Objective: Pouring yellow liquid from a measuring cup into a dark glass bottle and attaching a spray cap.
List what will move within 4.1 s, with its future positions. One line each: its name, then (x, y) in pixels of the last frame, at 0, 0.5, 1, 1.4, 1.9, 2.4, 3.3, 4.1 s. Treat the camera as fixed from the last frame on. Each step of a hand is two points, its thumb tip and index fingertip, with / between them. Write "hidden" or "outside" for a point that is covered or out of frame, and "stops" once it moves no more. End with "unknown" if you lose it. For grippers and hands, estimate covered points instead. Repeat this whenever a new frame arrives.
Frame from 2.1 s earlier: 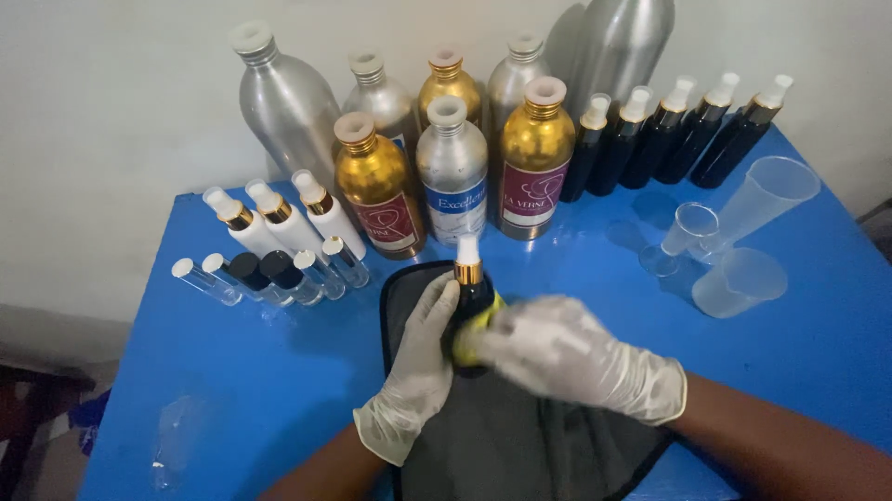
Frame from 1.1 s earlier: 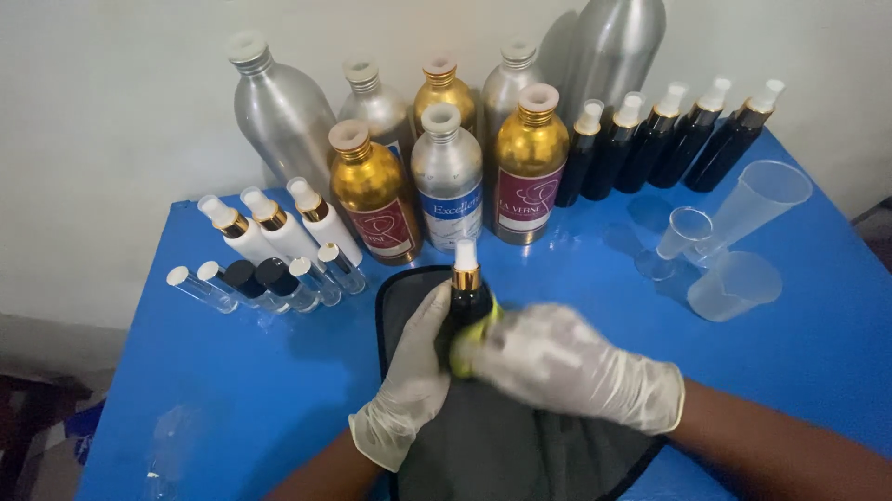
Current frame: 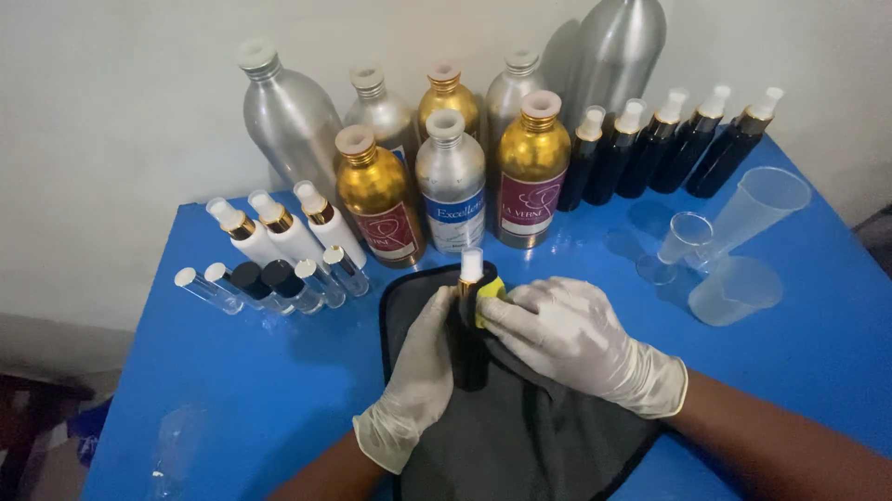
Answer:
right hand: (493, 335)/(484, 305) (497, 362)/(484, 351) (481, 402)/(466, 386) (486, 400)/(470, 385) (491, 362)/(473, 341) (494, 336)/(490, 310) (488, 403)/(468, 387) (493, 383)/(477, 372)

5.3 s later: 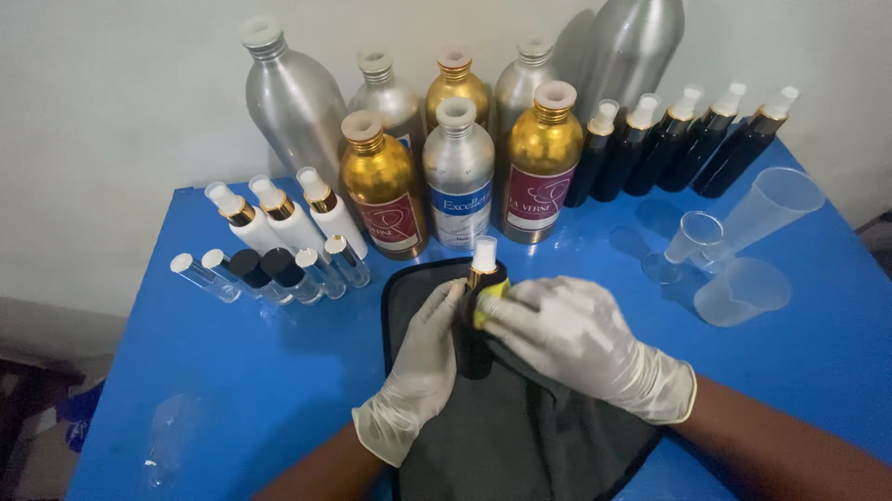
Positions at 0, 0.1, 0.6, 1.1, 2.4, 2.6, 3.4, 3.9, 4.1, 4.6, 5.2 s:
right hand: (491, 333)/(486, 304) (489, 348)/(482, 326) (488, 394)/(471, 379) (492, 337)/(487, 310) (488, 397)/(469, 379) (489, 338)/(483, 313) (488, 361)/(477, 340) (490, 364)/(481, 347) (495, 355)/(482, 329) (489, 368)/(476, 352) (488, 386)/(467, 367)

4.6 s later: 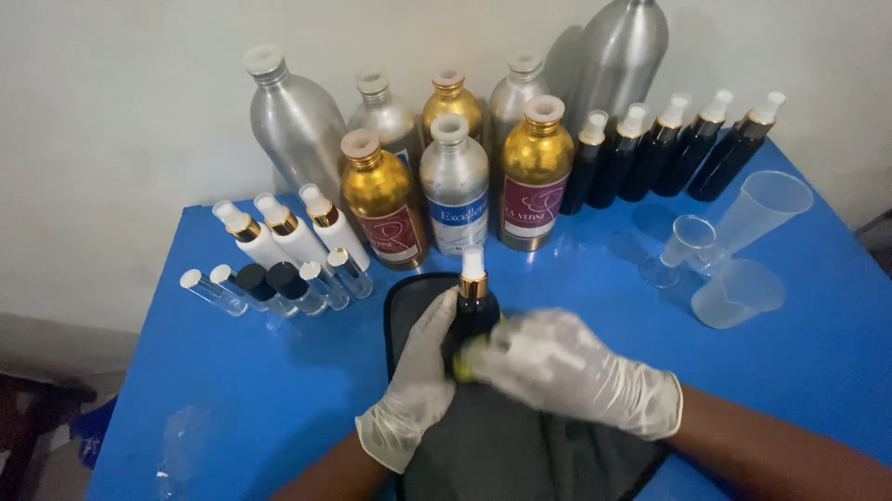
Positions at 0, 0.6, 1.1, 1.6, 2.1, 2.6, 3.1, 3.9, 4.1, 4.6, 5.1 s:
right hand: (487, 373)/(474, 358) (487, 390)/(466, 372) (484, 360)/(476, 338) (485, 365)/(475, 345) (488, 394)/(462, 376) (482, 350)/(471, 318) (488, 385)/(470, 365) (481, 403)/(468, 382) (482, 337)/(478, 308) (485, 381)/(467, 359) (479, 377)/(465, 354)

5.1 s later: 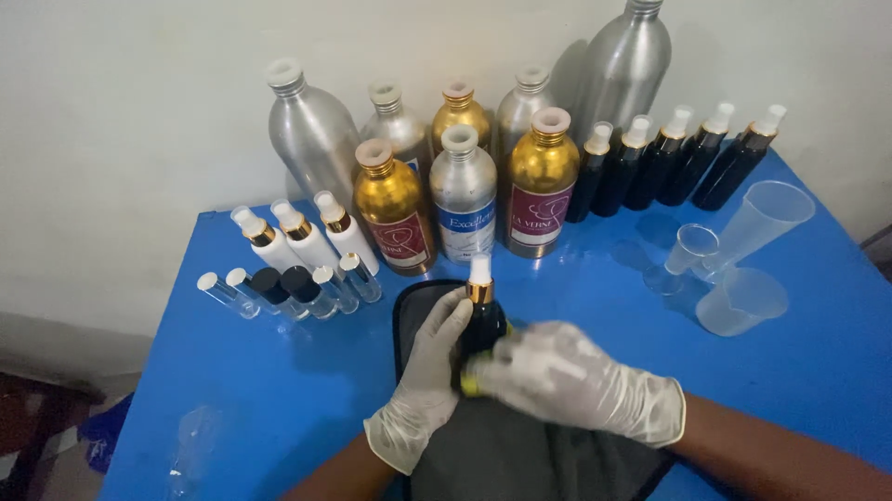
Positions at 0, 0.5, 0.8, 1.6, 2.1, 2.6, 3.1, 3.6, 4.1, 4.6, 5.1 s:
right hand: (488, 382)/(475, 359) (496, 346)/(492, 320) (500, 355)/(485, 328) (498, 360)/(481, 330) (488, 403)/(469, 384) (496, 358)/(486, 337) (502, 353)/(490, 332) (495, 398)/(474, 380) (496, 343)/(490, 317) (497, 378)/(477, 362) (491, 375)/(476, 352)

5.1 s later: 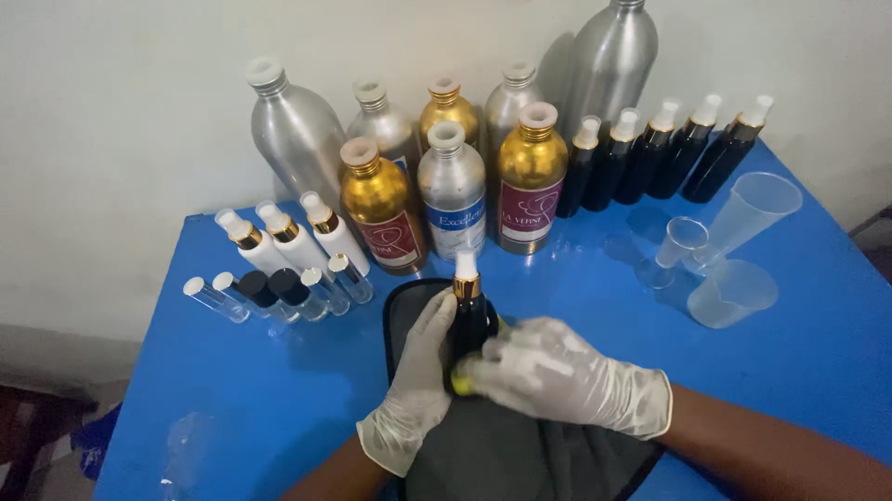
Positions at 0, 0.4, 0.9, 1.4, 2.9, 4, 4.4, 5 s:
right hand: (482, 371)/(467, 349) (494, 376)/(482, 366) (486, 342)/(479, 313) (487, 363)/(475, 340) (489, 377)/(469, 364) (495, 374)/(474, 358) (495, 392)/(474, 383) (488, 355)/(474, 328)

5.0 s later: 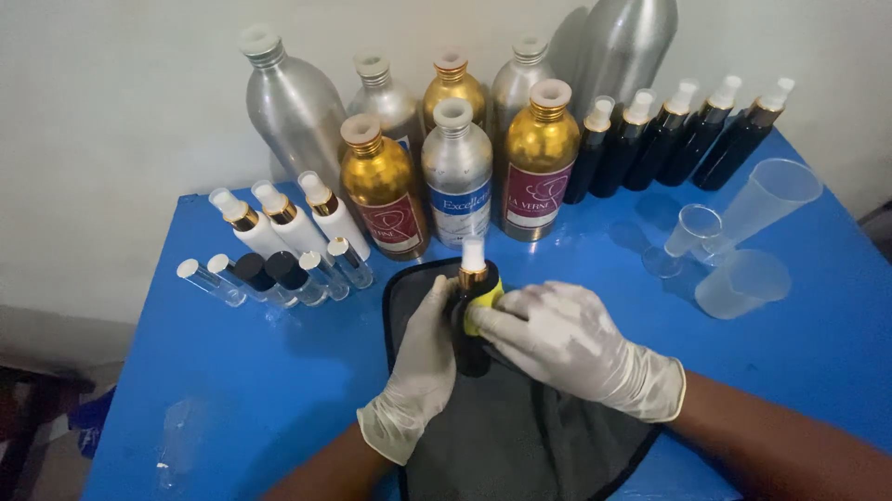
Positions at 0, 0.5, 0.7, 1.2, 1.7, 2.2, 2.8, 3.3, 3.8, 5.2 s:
left hand: (439, 283)/(472, 278) (446, 285)/(472, 277) (445, 286)/(473, 277) (446, 286)/(473, 277) (445, 283)/(472, 277) (446, 285)/(474, 277) (456, 290)/(473, 282) (451, 292)/(480, 274) (443, 287)/(475, 281) (444, 288)/(475, 276)
right hand: (490, 341)/(477, 314) (494, 380)/(477, 362) (492, 334)/(479, 312) (495, 362)/(477, 345) (491, 381)/(472, 370) (490, 331)/(481, 304) (493, 382)/(470, 367) (492, 321)/(486, 295) (497, 358)/(481, 342) (494, 332)/(481, 305)

